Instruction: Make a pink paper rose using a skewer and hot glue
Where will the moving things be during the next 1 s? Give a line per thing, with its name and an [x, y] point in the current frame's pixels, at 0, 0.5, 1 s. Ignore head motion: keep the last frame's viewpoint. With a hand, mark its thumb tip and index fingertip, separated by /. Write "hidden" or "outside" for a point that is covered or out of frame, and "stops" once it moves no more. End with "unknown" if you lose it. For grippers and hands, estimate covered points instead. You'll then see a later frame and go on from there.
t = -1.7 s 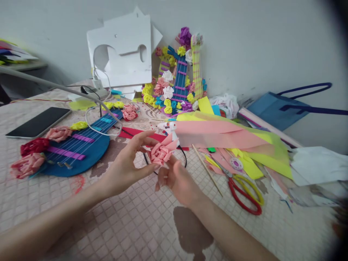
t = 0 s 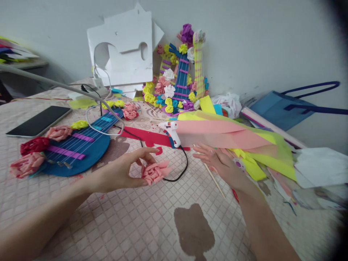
pink paper rose: [153, 173] [154, 181] [153, 182]
left hand: [147, 181]/[159, 152] [148, 188]/[163, 159] [148, 190]/[164, 161]
right hand: [207, 150]/[196, 144] [196, 155]/[193, 157] [178, 180]/[176, 182]

